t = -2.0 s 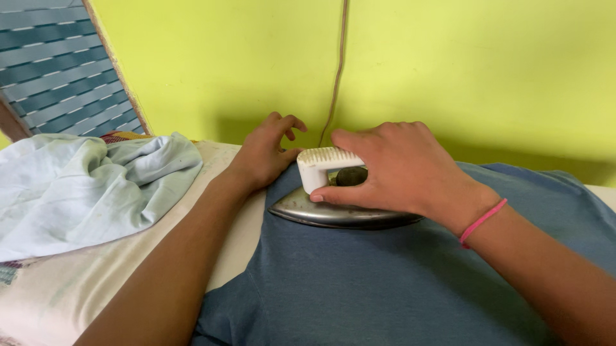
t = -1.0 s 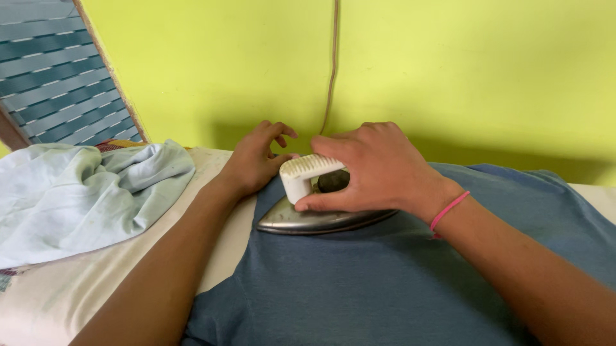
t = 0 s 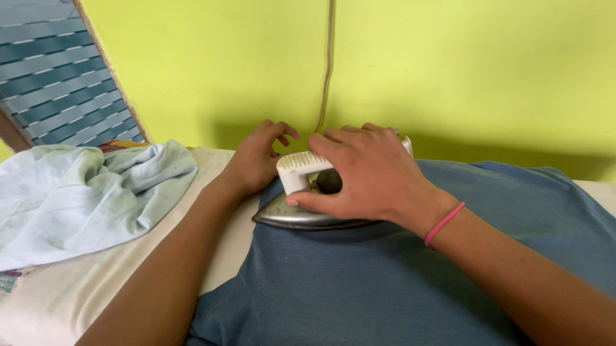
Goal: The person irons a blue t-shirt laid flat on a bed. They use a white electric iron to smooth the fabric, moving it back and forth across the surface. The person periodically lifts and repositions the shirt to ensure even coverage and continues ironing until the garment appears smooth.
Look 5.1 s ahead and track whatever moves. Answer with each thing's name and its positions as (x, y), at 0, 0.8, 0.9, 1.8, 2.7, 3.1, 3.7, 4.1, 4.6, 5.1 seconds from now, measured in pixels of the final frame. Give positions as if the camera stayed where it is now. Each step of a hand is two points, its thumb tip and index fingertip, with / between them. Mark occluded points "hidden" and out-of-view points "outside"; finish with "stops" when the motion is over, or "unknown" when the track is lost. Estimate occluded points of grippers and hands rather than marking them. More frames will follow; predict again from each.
electric iron with white handle: (327, 194) (334, 196) (345, 184) (342, 215) (358, 196) (340, 250) (336, 203) (352, 236) (392, 232) (401, 218)
left hand: (293, 160)/(295, 136) (295, 158)/(296, 137) (293, 156)/(296, 138) (287, 154)/(283, 137) (321, 138)/(317, 145) (318, 120)/(327, 129) (302, 100)/(325, 113) (362, 148)/(362, 147) (373, 168)/(365, 155) (372, 173)/(367, 155)
right hand: (294, 202)/(318, 151) (296, 202)/(320, 151) (303, 181)/(337, 143) (319, 223)/(343, 174) (325, 194)/(350, 147) (328, 266)/(358, 209) (304, 203)/(347, 161) (339, 248)/(368, 196) (377, 234)/(401, 181) (383, 219)/(410, 174)

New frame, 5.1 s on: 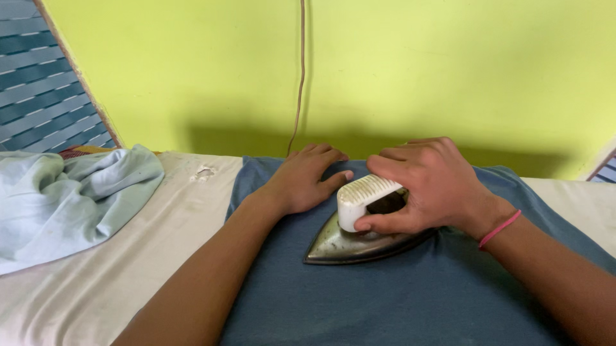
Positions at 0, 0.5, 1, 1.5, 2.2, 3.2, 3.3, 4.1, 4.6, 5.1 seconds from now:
electric iron with white handle: (375, 223) (434, 251) (448, 232) (445, 203) (487, 183) (540, 193) (536, 187) (529, 236) (458, 199) (442, 240)
left hand: (348, 178)/(343, 160) (387, 201)/(386, 171) (379, 194)/(377, 165) (361, 174)/(364, 153) (377, 184)/(381, 154) (387, 199)/(390, 164) (386, 199)/(390, 166) (388, 192)/(392, 165) (367, 176)/(373, 160) (354, 173)/(357, 155)
right hand: (358, 224)/(383, 179) (434, 262)/(453, 199) (429, 231)/(465, 187) (426, 201)/(457, 163) (462, 173)/(501, 157) (512, 180)/(544, 150) (508, 176)/(544, 150) (500, 234)/(536, 194) (430, 193)/(472, 169) (414, 243)/(454, 201)

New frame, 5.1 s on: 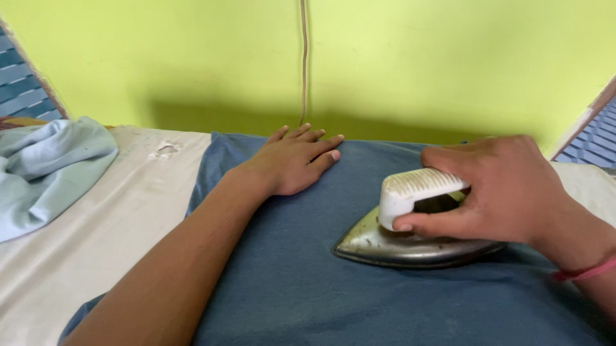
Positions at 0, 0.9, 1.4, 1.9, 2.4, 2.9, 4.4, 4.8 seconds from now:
electric iron with white handle: (424, 224) (353, 263) (289, 222) (293, 218) (292, 186) (298, 175) (272, 224) (282, 207)
left hand: (335, 155)/(339, 137) (272, 78)/(306, 87) (228, 64)/(275, 82) (261, 127)/(247, 117) (250, 143)/(240, 138) (248, 134)/(241, 132) (242, 84)/(273, 112) (228, 66)/(268, 92)
right hand: (396, 227)/(437, 185) (331, 273)/(377, 211) (255, 227)/(301, 173) (258, 221)/(298, 170) (249, 172)/(299, 131) (256, 164)/(309, 138) (227, 228)/(278, 186) (243, 211)/(273, 153)

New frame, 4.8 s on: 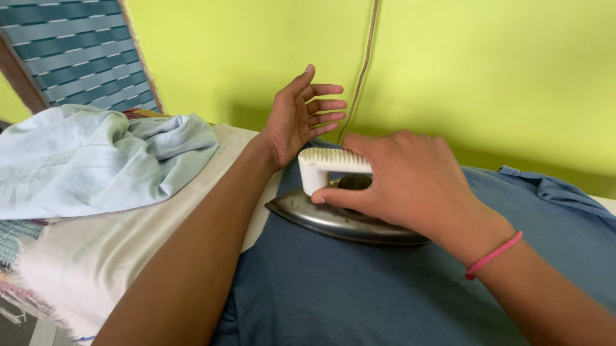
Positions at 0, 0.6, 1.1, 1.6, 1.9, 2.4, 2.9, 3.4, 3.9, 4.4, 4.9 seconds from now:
electric iron with white handle: (348, 202) (361, 190) (449, 216) (506, 168) (546, 151) (567, 143) (541, 174) (557, 177) (609, 170) outside (611, 171)
left hand: (308, 67)/(339, 92) (353, 96)/(368, 125) (377, 140)/(376, 131) (379, 156)/(371, 142) (381, 155)/(374, 140) (408, 174)/(412, 145) (395, 171)/(400, 144) (449, 153)/(416, 162) (494, 182)/(486, 142) (509, 191)/(495, 157) (505, 190)/(492, 158)
right hand: (315, 200)/(343, 150) (329, 179)/(365, 135) (421, 202)/(470, 165) (475, 152)/(529, 145) (523, 135)/(573, 132) (548, 123)/(595, 116) (504, 163)/(544, 150) (517, 153)/(568, 152) (561, 144)/outside (601, 175)/outside (568, 147)/(615, 132)

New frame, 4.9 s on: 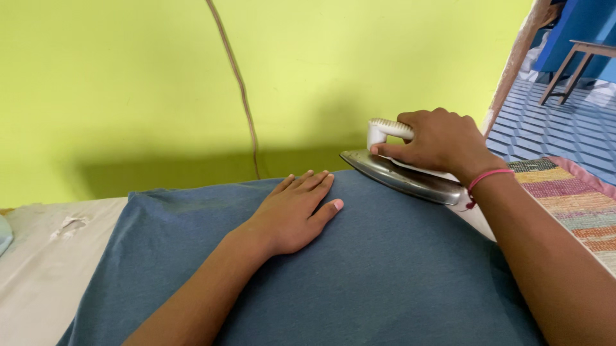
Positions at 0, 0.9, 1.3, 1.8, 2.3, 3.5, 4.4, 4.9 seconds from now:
electric iron with white handle: (406, 165) (410, 195) (391, 175) (394, 189) (401, 178) (367, 208) (374, 208) (335, 261)
left hand: (337, 204)/(328, 176) (324, 201)/(323, 176) (326, 202)/(318, 173) (279, 181)/(270, 174) (232, 174)/(223, 178) (249, 175)/(239, 181) (283, 178)/(280, 185) (283, 179)/(280, 183)
right hand: (372, 155)/(402, 134) (369, 185)/(398, 153) (359, 160)/(394, 144) (352, 168)/(385, 153) (361, 153)/(399, 154) (325, 208)/(359, 184) (324, 197)/(348, 167) (295, 275)/(338, 234)

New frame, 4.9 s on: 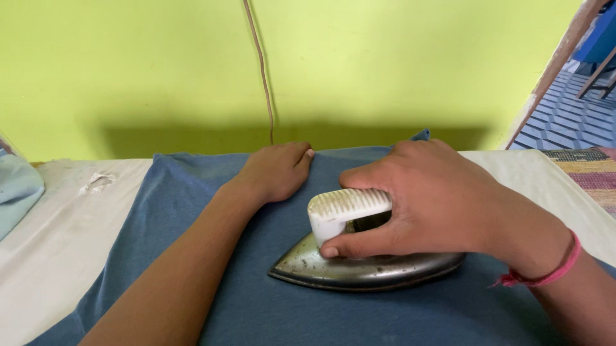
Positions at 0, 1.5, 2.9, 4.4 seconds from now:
electric iron with white handle: (371, 243) (341, 278) (258, 217) (305, 200)
left hand: (309, 154)/(305, 159) (224, 165)/(219, 158) (205, 161)/(211, 160) (244, 179)/(250, 157)
right hand: (328, 254)/(373, 215) (325, 302)/(340, 206) (225, 228)/(253, 163) (274, 209)/(298, 160)

